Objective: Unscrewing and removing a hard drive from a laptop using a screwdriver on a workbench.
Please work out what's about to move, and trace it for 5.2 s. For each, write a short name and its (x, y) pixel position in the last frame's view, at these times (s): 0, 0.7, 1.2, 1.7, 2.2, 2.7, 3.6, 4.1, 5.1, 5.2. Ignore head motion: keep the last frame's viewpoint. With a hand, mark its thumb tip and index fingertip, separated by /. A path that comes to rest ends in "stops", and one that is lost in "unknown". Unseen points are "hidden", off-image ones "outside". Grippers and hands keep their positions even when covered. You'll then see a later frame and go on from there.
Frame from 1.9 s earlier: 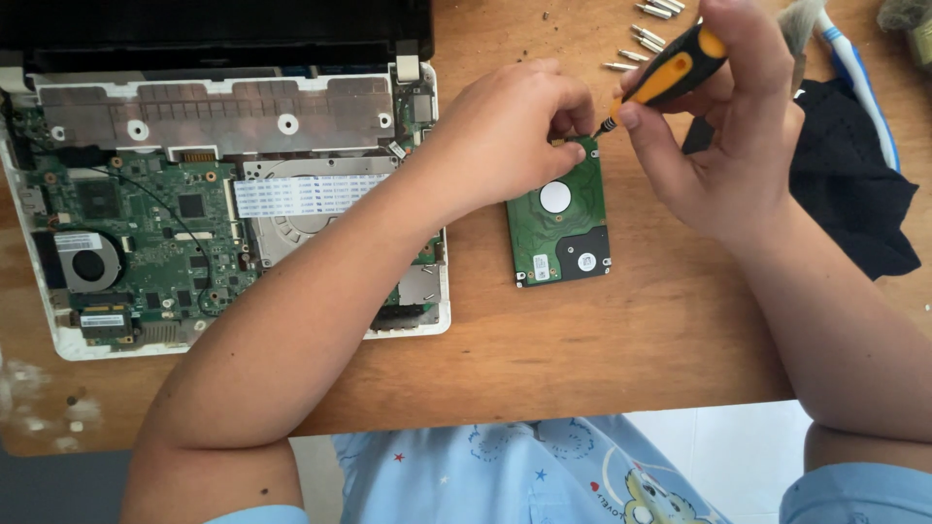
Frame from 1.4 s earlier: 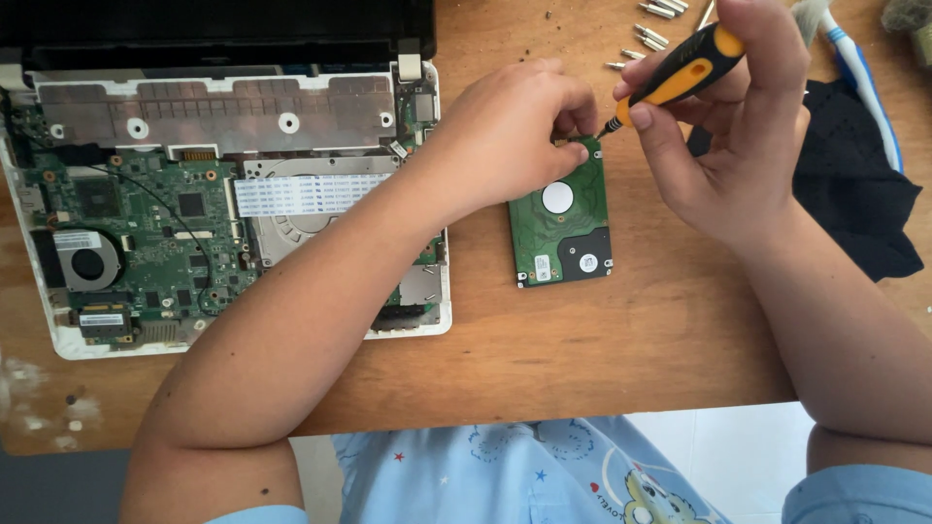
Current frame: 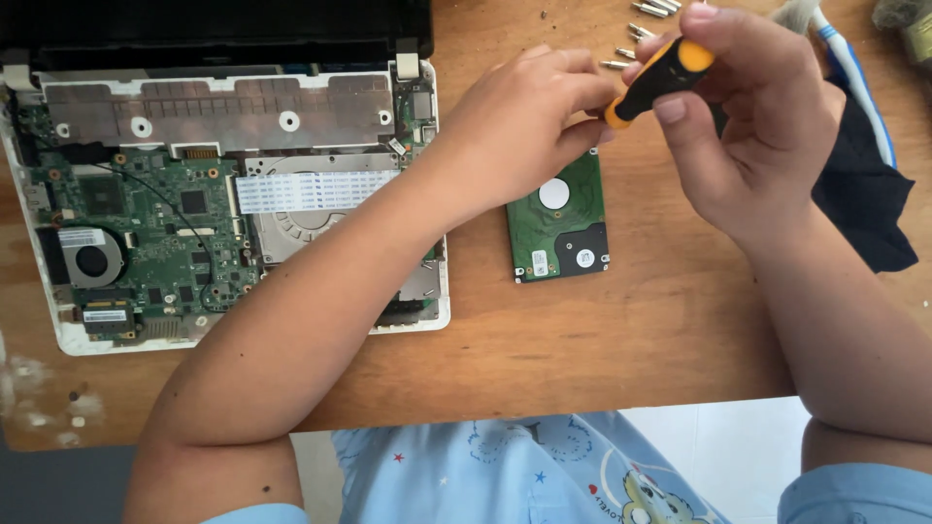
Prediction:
black and orange screwdriver: (655, 82) (767, 43) (728, 87) (667, 156) (691, 147) (690, 146) (796, 31) (752, 51) outside (570, 7)
green laptop hard drive: (556, 208) (558, 208) (558, 221) (570, 229) (577, 232) (576, 232) (561, 218) stops
left hand: (608, 127)/(619, 114) (588, 173)/(576, 127) (543, 172)/(560, 160) (560, 195)/(580, 158) (614, 153)/(620, 135) (618, 114)/(611, 131) (582, 162)/(586, 151) (583, 164)/(580, 150) outside outside
right hand: (670, 90)/(695, 25) (784, 54)/(890, 1) (680, 84)/(694, 43) (633, 180)/(616, 155) (643, 193)/(631, 174) (643, 190)/(639, 176) (738, 34)/(743, 32) (718, 46)/(723, 42) (564, 12)/outside (549, 24)/(564, 10)

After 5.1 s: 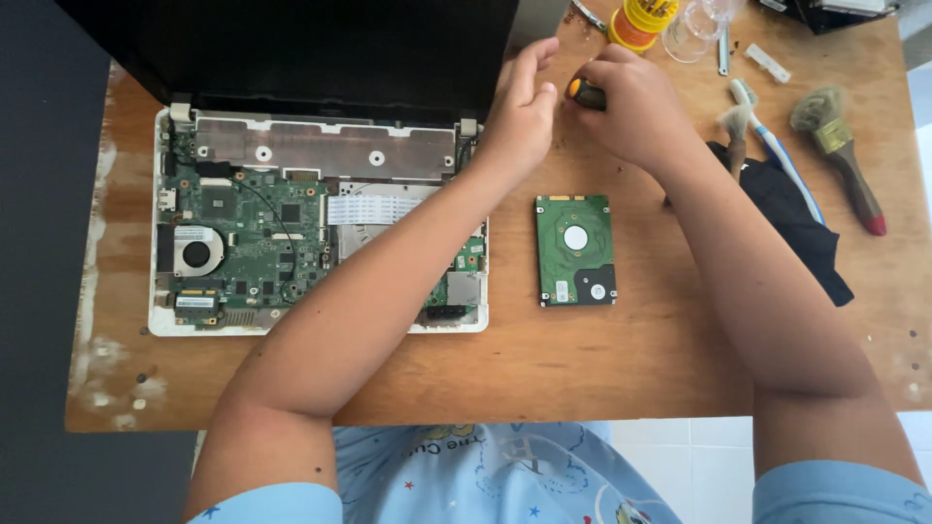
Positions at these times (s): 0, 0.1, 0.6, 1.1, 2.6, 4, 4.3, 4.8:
black and orange screwdriver: (588, 95) (584, 103) (561, 135) (655, 128) (665, 177) (648, 227) stops
left hand: (546, 87)/(556, 42) (547, 84)/(554, 40) (548, 82)/(556, 42) (605, 124)/(611, 133) (619, 176)/(615, 159) (595, 240)/(613, 152) stops
right hand: (578, 106)/(575, 91) (568, 113)/(580, 105) (558, 138)/(552, 117) (614, 123)/(620, 120) (631, 158)/(634, 158) (635, 237)/(619, 238) stops

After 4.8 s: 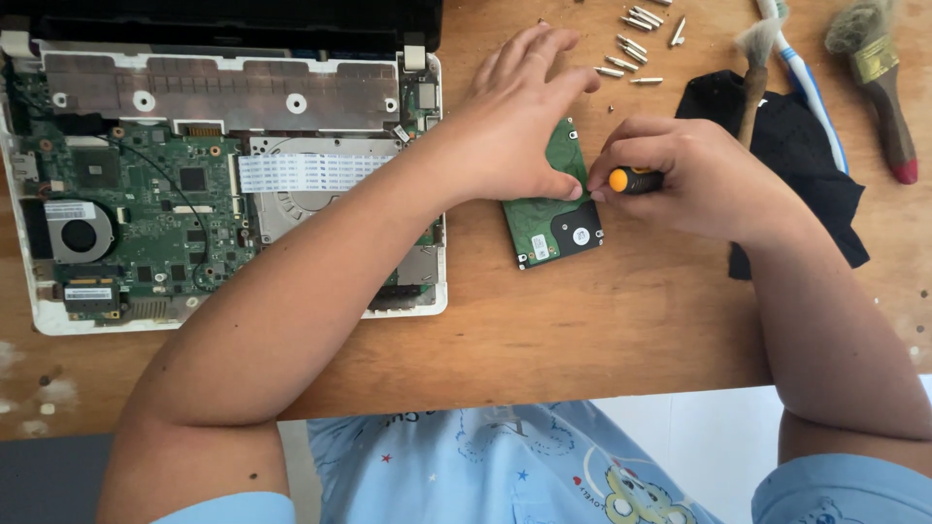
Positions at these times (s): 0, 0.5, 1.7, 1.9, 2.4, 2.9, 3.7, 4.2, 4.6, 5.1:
black and orange screwdriver: (635, 180) (632, 177) (764, 110) (730, 129) (688, 168) (681, 169) stops
left hand: (575, 198)/(595, 90) (574, 197)/(592, 91) (592, 181)/(605, 102) (584, 188)/(603, 104) (585, 188)/(598, 101) (585, 190)/(598, 102) (587, 192)/(599, 102) (589, 197)/(604, 108) stops
right hand: (614, 193)/(595, 193) (601, 191)/(599, 179) (814, 34)/(767, 77) (729, 75)/(714, 110) (650, 146)/(664, 155) (641, 148)/(654, 159) (642, 149)/(656, 159) (643, 152)/(657, 158) (643, 154)/(652, 163) (640, 155)/(650, 164)

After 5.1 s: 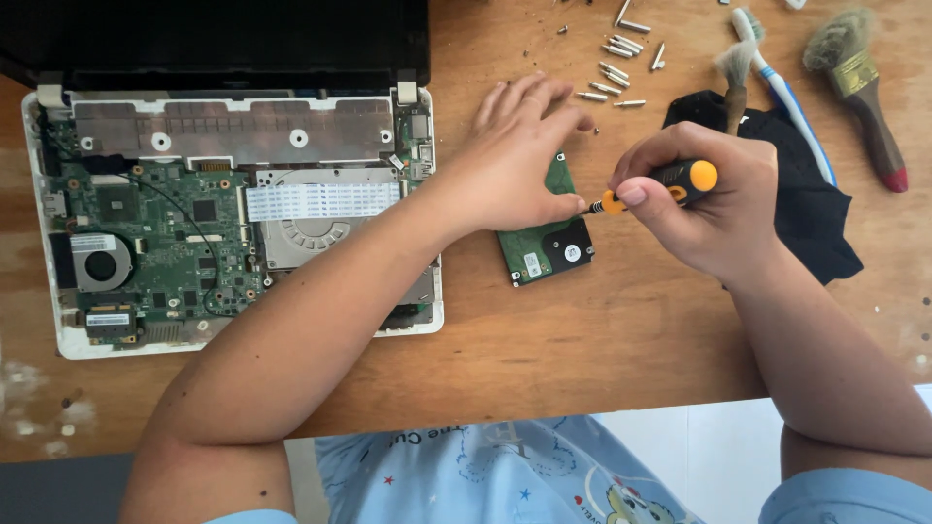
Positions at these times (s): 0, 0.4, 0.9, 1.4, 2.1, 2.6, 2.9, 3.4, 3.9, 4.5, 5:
right hand: (618, 175)/(630, 183) (623, 175)/(634, 181) (621, 175)/(632, 180) (621, 172)/(632, 180) (626, 174)/(638, 180) (623, 175)/(635, 181) (625, 175)/(635, 181) (622, 175)/(635, 184) (609, 180)/(641, 145) (650, 178)/(638, 112) (629, 182)/(639, 158)

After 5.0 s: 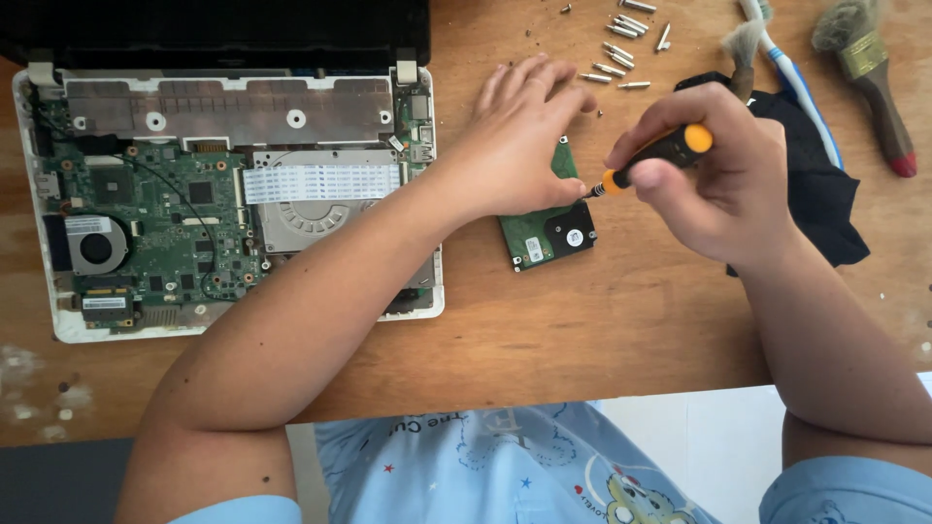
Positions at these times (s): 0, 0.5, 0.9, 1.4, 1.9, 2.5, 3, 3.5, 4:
black and orange screwdriver: (655, 159) (664, 151) (710, 131) (608, 222) (645, 176) (631, 188) (634, 182) (628, 185) (621, 190)
left hand: (583, 194)/(591, 112) (577, 192)/(589, 113) (574, 179)/(594, 105) (565, 188)/(590, 97) stops
right hand: (634, 160)/(644, 136) (673, 124)/(673, 81) (669, 129)/(668, 89) (581, 220)/(588, 214) (611, 183)/(604, 184) (597, 195)/(587, 195) (600, 192)/(589, 189) (595, 190)/(590, 189) (592, 188)/(592, 188)

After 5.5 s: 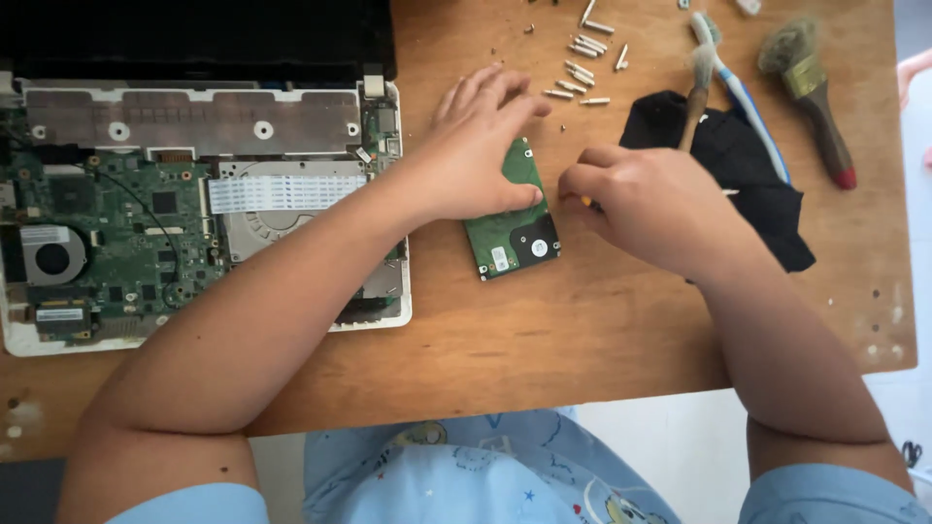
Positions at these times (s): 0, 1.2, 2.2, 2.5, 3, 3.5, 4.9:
black and orange screwdriver: (590, 201) (588, 208) (688, 142) (724, 119) (637, 148) (613, 168) (606, 169)
left hand: (535, 201)/(548, 115) (535, 198)/(548, 120) (539, 197)/(552, 122) (535, 205)/(548, 120) (539, 207)/(552, 115) (537, 202)/(543, 175) (538, 203)/(544, 175)
right hand: (572, 203)/(577, 200) (558, 208)/(553, 205) unknown

